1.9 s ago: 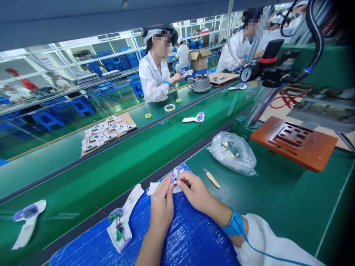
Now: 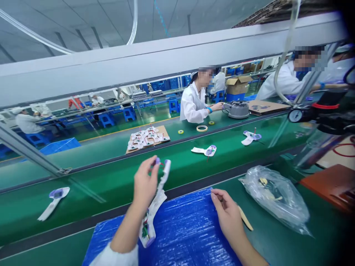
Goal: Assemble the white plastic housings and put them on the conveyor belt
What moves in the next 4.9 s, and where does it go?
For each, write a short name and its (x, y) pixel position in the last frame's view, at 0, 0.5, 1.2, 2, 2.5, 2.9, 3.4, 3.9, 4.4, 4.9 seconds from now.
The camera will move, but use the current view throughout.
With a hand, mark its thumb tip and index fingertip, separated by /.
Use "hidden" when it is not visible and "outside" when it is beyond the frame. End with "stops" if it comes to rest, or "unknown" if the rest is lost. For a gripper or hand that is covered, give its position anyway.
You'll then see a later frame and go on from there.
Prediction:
white plastic housing with purple insert: (164, 174) (105, 184) stops
white plastic housing with purple insert: (205, 151) (205, 151) (190, 212) (185, 207) (190, 204) (191, 205) (191, 203) (190, 203) (181, 196) (147, 165)
left hand: (156, 164)/(155, 157) (168, 156)/(169, 149) (183, 214)/(194, 201) (191, 198)/(196, 202) (195, 205)/(195, 195) (194, 203)/(198, 195) (194, 204)/(199, 197) (195, 206)/(200, 198) (194, 199)/(196, 187) (144, 159)/(140, 155)
right hand: (212, 193)/(210, 192) (215, 190)/(212, 190) (201, 209)/(195, 203) (199, 205)/(198, 210) (199, 207)/(199, 212) (199, 208)/(200, 215) (200, 210)/(201, 219) (201, 210)/(201, 219) (204, 203)/(200, 202) (216, 190)/(214, 188)

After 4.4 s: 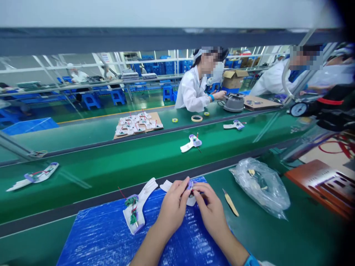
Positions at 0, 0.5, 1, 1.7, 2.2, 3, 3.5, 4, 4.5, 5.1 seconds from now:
white plastic housing with purple insert: (187, 191) (138, 151) (125, 162) stops
white plastic housing with purple insert: (191, 143) (191, 143) (197, 151) (198, 190) (199, 193) (199, 193) (199, 193) (196, 194) (196, 194) (132, 150)
left hand: (188, 187)/(190, 175) (134, 144)/(129, 141) (184, 163)/(186, 151) (188, 187)/(181, 180) (192, 193)/(185, 178) (190, 193)/(193, 182) (190, 194)/(193, 181) (191, 194)/(195, 181) (192, 194)/(196, 182) (137, 140)/(135, 135)
right hand: (197, 191)/(193, 190) (209, 179)/(207, 177) (219, 177)/(215, 173) (197, 188)/(193, 189) (202, 183)/(198, 191) (195, 193)/(193, 200) (196, 193)/(194, 200) (197, 193)/(193, 198) (197, 192)/(191, 196) (206, 180)/(202, 180)

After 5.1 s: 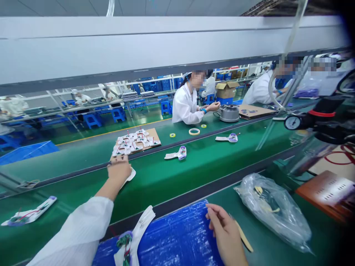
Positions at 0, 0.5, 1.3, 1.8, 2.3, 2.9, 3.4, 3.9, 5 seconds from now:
white plastic housing with purple insert: (128, 174) outside stops
white plastic housing with purple insert: (177, 154) (186, 163) (181, 242) (176, 257) (183, 260) (179, 254) (180, 255) (175, 256) (80, 214)
white plastic housing with purple insert: (227, 138) (227, 138) (227, 138) (227, 138) (227, 138) (227, 138) (227, 138) (227, 138) (183, 161)
left hand: (133, 162)/(132, 156) (176, 171)/(178, 166) (197, 246)/(199, 234) (188, 238)/(198, 226) (184, 224)/(187, 226) (185, 229)/(190, 214) (187, 229)/(192, 216) (187, 227)/(192, 212) (179, 170)/(178, 165)

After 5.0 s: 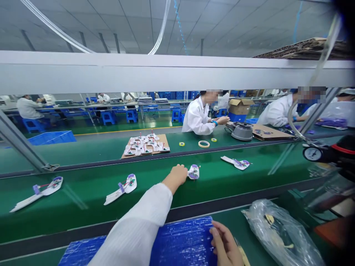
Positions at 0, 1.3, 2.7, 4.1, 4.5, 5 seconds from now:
white plastic housing with purple insert: (191, 172) (192, 249) (193, 247) (127, 187) stops
white plastic housing with purple insert: (236, 163) (236, 163) (236, 163) (190, 173) (201, 247) (199, 245)
left hand: (186, 180)/(186, 175) (195, 258)/(195, 243) (192, 249)/(197, 229) (189, 175)/(189, 172) (193, 241)/(194, 235) (192, 241)/(181, 235)
right hand: (217, 227)/(212, 222) (200, 243)/(200, 246) (200, 246)/(198, 258) (213, 226)/(209, 225) (216, 230)/(210, 221) (203, 245)/(198, 243)

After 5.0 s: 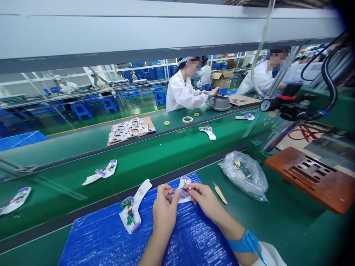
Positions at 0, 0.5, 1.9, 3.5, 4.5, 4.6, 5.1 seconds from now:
white plastic housing with purple insert: (184, 190) (175, 194) (179, 191) (125, 159) (111, 166) stops
white plastic housing with purple insert: (208, 132) (208, 132) (208, 132) (208, 132) (190, 186) (188, 187) (183, 183)
left hand: (179, 189)/(171, 189) (172, 186)/(172, 185) (177, 192)/(179, 183) (121, 151)/(117, 145) (178, 203)/(187, 189) (188, 200)/(190, 190) (183, 189)/(179, 180)
right hand: (187, 189)/(183, 190) (179, 196)/(176, 201) (183, 192)/(181, 197) unknown

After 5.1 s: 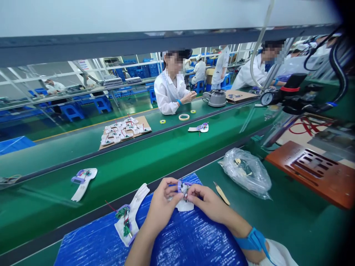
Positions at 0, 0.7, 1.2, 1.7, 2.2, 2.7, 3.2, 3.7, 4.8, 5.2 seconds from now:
white plastic housing with purple insert: (184, 195) (189, 195) (179, 198) (132, 151) (87, 177) stops
white plastic housing with green circuit board: (130, 217) (130, 217) (130, 217) (130, 217) (130, 217) (132, 225) (129, 231) (138, 228) (144, 223) (146, 221)
left hand: (183, 194)/(179, 184) (183, 192)/(187, 185) (184, 194)/(189, 187) (143, 145)/(141, 139) (127, 217)/(109, 200) (118, 226)/(125, 215) (118, 227)/(113, 225) (123, 224)/(117, 213) (128, 225)/(135, 208) (127, 224)/(130, 207)
right hand: (187, 197)/(188, 201) (187, 191)/(187, 198) (186, 194)/(186, 199) (189, 186)/(191, 181) (189, 187)/(190, 183) (128, 229)/(121, 226) (121, 237)/(124, 240) (125, 224)/(132, 226) (134, 220)/(134, 224) (138, 217)/(138, 219)

